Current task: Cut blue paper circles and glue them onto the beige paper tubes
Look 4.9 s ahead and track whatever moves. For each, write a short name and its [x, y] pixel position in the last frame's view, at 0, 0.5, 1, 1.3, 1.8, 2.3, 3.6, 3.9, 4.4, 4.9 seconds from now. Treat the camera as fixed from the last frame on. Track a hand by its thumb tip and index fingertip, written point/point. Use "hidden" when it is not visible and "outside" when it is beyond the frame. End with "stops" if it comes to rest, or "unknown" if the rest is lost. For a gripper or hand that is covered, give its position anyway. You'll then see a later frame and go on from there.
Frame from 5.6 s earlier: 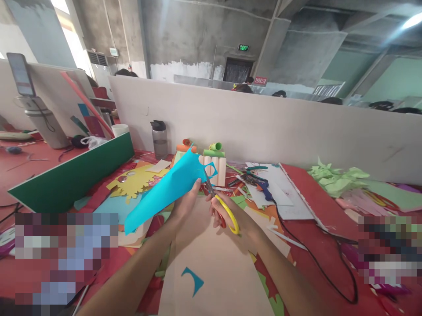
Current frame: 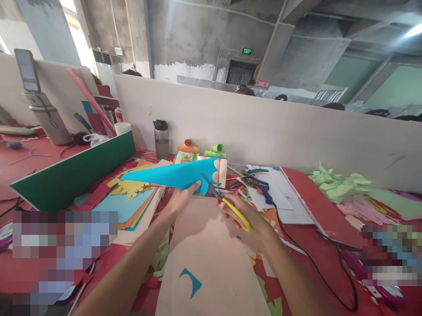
blue paper sheet: [175, 176] [179, 174] [184, 172] [184, 172] [184, 173] [184, 173] [189, 173] stops
left hand: [200, 181]/[200, 179] [204, 183]/[201, 188] [204, 184]/[195, 196] [205, 185]/[190, 198] [205, 186]/[191, 196] [205, 185]/[188, 196] [208, 187]/[195, 195] stops
right hand: [217, 204]/[218, 207] [220, 207]/[219, 206] [223, 207]/[221, 207] [223, 208]/[221, 207] [220, 206]/[221, 208] [219, 206]/[221, 208] [226, 201]/[222, 206] [226, 201]/[220, 205] [224, 200]/[221, 207] [222, 205]/[222, 208]

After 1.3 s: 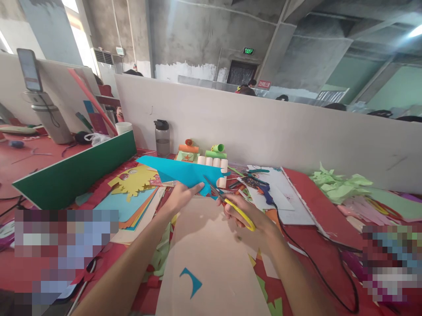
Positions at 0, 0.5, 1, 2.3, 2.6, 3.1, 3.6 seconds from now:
right hand: [224, 208]/[222, 207] [221, 206]/[222, 208] [220, 206]/[222, 208] [227, 201]/[223, 206] [226, 201]/[221, 205] [225, 200]/[221, 207] [222, 205]/[223, 208]

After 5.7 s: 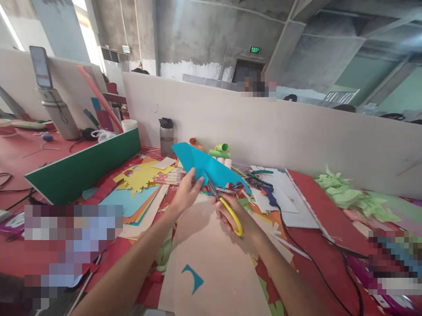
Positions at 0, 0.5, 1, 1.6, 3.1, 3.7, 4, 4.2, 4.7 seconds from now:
blue paper sheet: [206, 167] [209, 168] [211, 170] [210, 172] [205, 171] [209, 238] [204, 238] [205, 238] [251, 243]
scissors with yellow and red handles: [220, 199] [220, 199] [222, 200] [226, 202] [246, 208] [293, 185] [253, 199] [241, 203] [255, 192]
right hand: [214, 202]/[214, 204] [213, 202]/[212, 202] [215, 202]/[215, 204] [219, 203]/[220, 208] [268, 214]/[237, 214] [289, 188]/[262, 183] unknown

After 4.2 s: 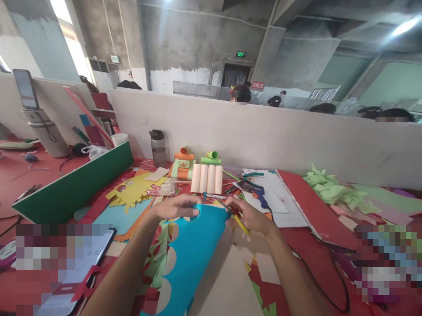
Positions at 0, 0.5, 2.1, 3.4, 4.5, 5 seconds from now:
blue paper sheet: [196, 250] [242, 250] [214, 219] [227, 194] stops
scissors with yellow and red handles: [231, 212] [243, 200] [228, 230] [218, 218] [217, 216] [218, 214]
left hand: [201, 213]/[195, 215] [210, 207]/[208, 207] [208, 193]/[202, 195] stops
right hand: [225, 224]/[227, 213] [240, 206]/[237, 198] [225, 217]/[218, 241] [218, 212]/[207, 216] [214, 213]/[208, 221] [214, 214]/[210, 216]

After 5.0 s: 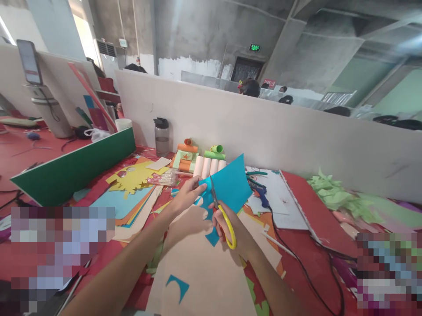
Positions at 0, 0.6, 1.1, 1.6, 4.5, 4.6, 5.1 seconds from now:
blue paper sheet: [228, 187] [226, 188] [230, 187] [229, 186] [231, 191] [231, 193] [233, 196]
left hand: [210, 184]/[203, 189] [208, 180]/[205, 189] [214, 185]/[212, 191] stops

